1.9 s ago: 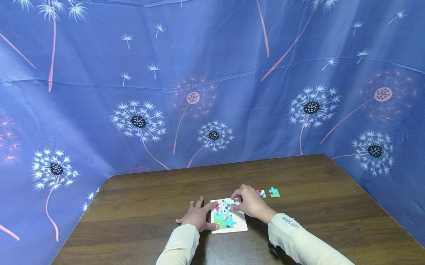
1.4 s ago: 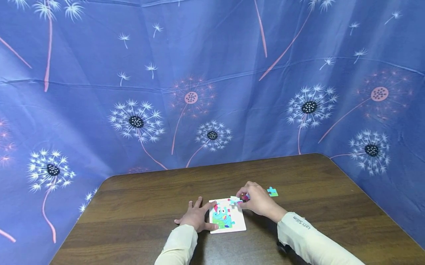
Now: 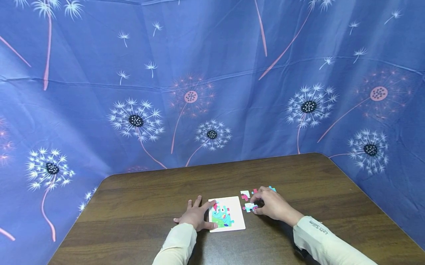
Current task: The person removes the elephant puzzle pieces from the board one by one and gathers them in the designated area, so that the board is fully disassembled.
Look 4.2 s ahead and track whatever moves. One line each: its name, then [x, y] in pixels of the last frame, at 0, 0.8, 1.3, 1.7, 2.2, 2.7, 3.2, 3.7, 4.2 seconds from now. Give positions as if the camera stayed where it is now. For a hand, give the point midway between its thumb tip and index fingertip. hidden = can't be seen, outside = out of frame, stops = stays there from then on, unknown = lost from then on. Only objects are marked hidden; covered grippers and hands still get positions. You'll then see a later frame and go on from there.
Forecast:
right hand: [257, 211] [256, 211] [251, 212] [244, 215] [236, 216] [231, 217] stops

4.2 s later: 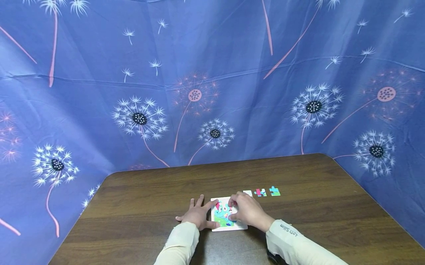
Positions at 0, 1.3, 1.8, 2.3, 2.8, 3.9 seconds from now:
blue puzzle piece with elephant eye: [226, 211] [227, 208] [229, 206] [237, 207] [248, 206] [265, 206]
right hand: [234, 217] [235, 216] [236, 213] [244, 212] [255, 211] [272, 210]

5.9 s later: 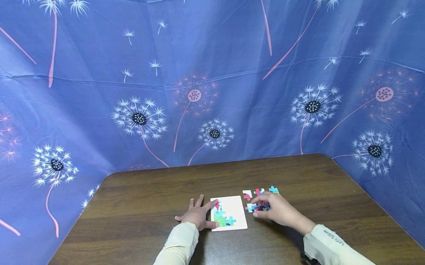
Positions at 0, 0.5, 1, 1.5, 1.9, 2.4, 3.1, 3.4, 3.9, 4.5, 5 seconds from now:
green and blue puzzle piece with elephant foot: [227, 221] [227, 221] [227, 221] [227, 221] [227, 221] [228, 219] [231, 217] [231, 217] [232, 218] [237, 214] [244, 211]
right hand: [257, 212] [249, 216] [241, 221] [236, 223] [234, 224] [235, 225] [238, 222] [238, 222] [238, 223] [243, 219] [251, 214]

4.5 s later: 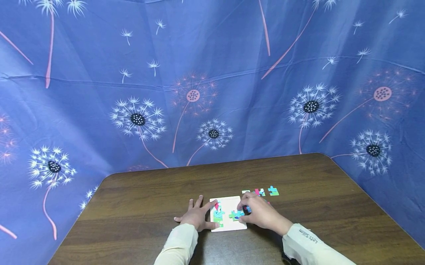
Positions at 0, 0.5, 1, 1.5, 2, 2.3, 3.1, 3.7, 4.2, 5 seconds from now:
green and blue puzzle piece with elephant foot: [236, 215] [244, 212] [253, 208] [264, 206] [272, 203] [276, 203] [280, 205] stops
right hand: [243, 219] [251, 215] [260, 212] [269, 211] [279, 206] [283, 206] [288, 208] stops

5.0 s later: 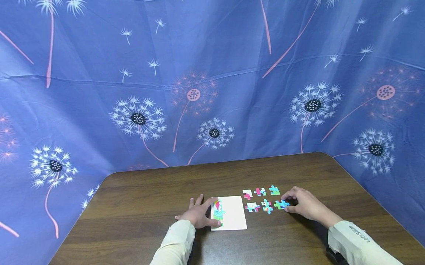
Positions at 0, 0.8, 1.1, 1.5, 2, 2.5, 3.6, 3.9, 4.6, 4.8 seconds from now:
right hand: [288, 208] [288, 208] [289, 208] [289, 208] [290, 208] [289, 207] [256, 203] [251, 205] [236, 209] [233, 211]

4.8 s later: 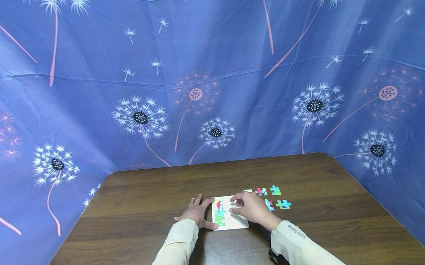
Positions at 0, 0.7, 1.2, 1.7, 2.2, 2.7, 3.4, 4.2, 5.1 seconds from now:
puzzle piece with pink ear and yellow sun: [219, 204] [219, 204] [219, 204] [219, 205] [220, 204] [221, 205] [225, 206] [236, 208] [252, 213]
right hand: [235, 210] [228, 211] [226, 211] [226, 211] [227, 212] [227, 210] [232, 210] [243, 212] [259, 218]

